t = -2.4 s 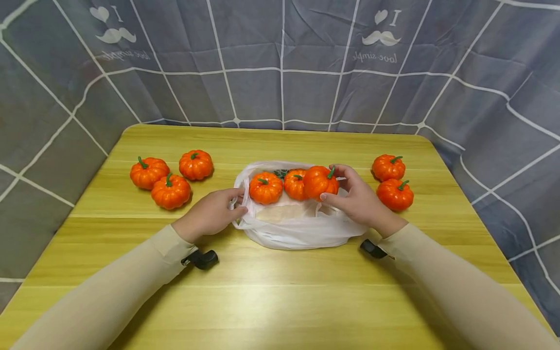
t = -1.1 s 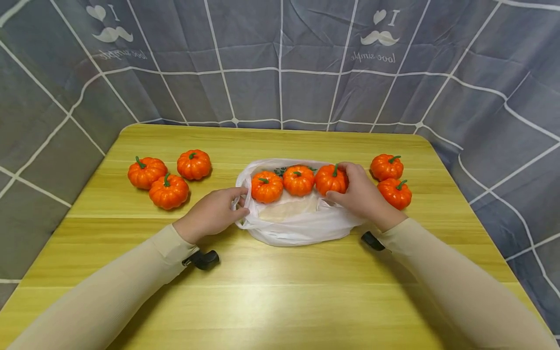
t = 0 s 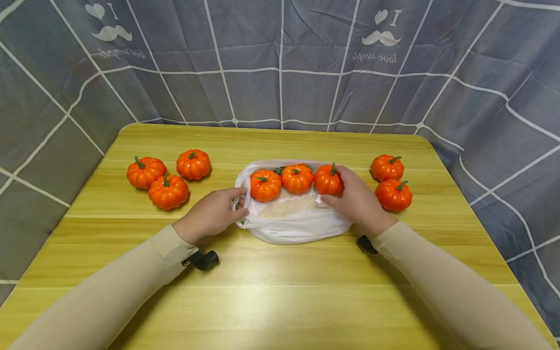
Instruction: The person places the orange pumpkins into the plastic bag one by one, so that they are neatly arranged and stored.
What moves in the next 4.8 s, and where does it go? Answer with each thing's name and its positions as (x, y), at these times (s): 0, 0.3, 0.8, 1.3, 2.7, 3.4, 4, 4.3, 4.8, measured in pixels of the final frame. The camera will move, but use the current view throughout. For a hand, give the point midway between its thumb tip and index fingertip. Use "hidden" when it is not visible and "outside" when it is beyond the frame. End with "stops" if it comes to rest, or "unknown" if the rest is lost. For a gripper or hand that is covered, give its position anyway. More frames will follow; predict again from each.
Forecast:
small orange pumpkin: (394, 195) (394, 195) (394, 195) (392, 194) (356, 169) (299, 184) (285, 199) (281, 203) (275, 209)
right hand: (325, 182) (322, 183) (331, 177) (395, 189) (355, 170) (295, 186) (282, 198) (278, 202) (273, 208)

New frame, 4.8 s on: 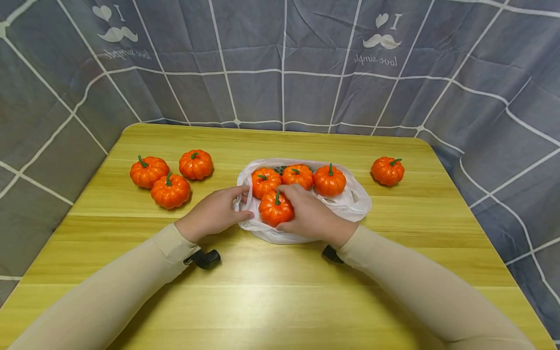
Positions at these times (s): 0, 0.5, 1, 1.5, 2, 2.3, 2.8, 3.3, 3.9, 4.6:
small orange pumpkin: (388, 171) (388, 171) (388, 171) (388, 171) (388, 171) (389, 170) (387, 170) (386, 169) (383, 156) (315, 181)
right hand: (274, 208) (271, 211) (273, 207) (324, 182) (388, 156) (392, 159) (387, 168) (387, 169) (380, 155) (311, 180)

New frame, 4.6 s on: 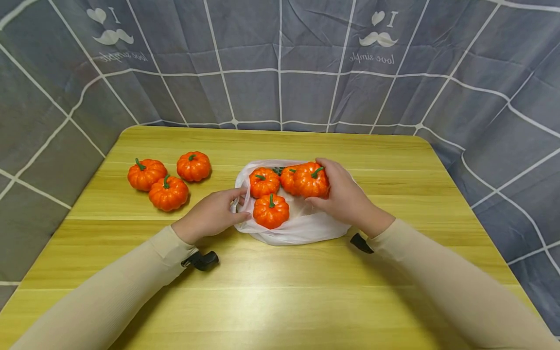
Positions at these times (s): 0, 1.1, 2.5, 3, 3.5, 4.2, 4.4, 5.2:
small orange pumpkin: (312, 182) (302, 205) (307, 208) stops
right hand: (308, 180) (301, 204) (328, 200) (345, 206) (352, 197) (352, 192) stops

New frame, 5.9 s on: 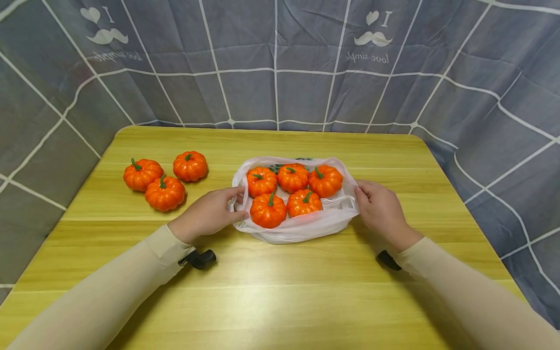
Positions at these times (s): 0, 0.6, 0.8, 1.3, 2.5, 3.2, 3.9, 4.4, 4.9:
small orange pumpkin: (165, 193) (165, 193) (165, 193) (165, 193) (173, 169) (327, 179) (342, 200) (340, 206) (339, 206)
left hand: (243, 202) (243, 202) (242, 200) (185, 185) (175, 168) (324, 178) (339, 198) stops

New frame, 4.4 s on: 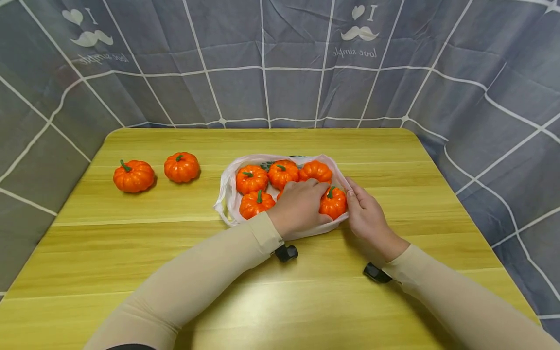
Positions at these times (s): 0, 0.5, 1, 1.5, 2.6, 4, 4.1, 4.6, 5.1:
small orange pumpkin: (134, 177) (134, 177) (134, 177) (138, 176) (137, 175) (229, 157) (241, 160) (274, 171) (281, 175)
left hand: (329, 199) (328, 198) (241, 158) (139, 160) (131, 173) (230, 155) (242, 159) (273, 169) (279, 173)

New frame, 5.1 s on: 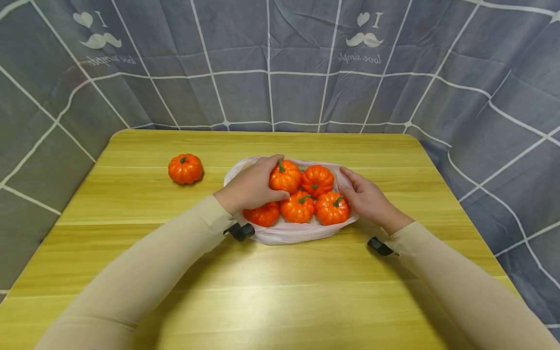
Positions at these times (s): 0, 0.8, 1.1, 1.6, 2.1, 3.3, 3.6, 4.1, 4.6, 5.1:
small orange pumpkin: (185, 169) (185, 169) (185, 169) (185, 169) (185, 169) (190, 146) (228, 148) (317, 194) (327, 187) (324, 183)
left hand: (283, 176) (281, 179) (281, 180) (270, 167) (189, 144) (188, 141) (228, 147) (317, 192) (325, 188) (322, 181)

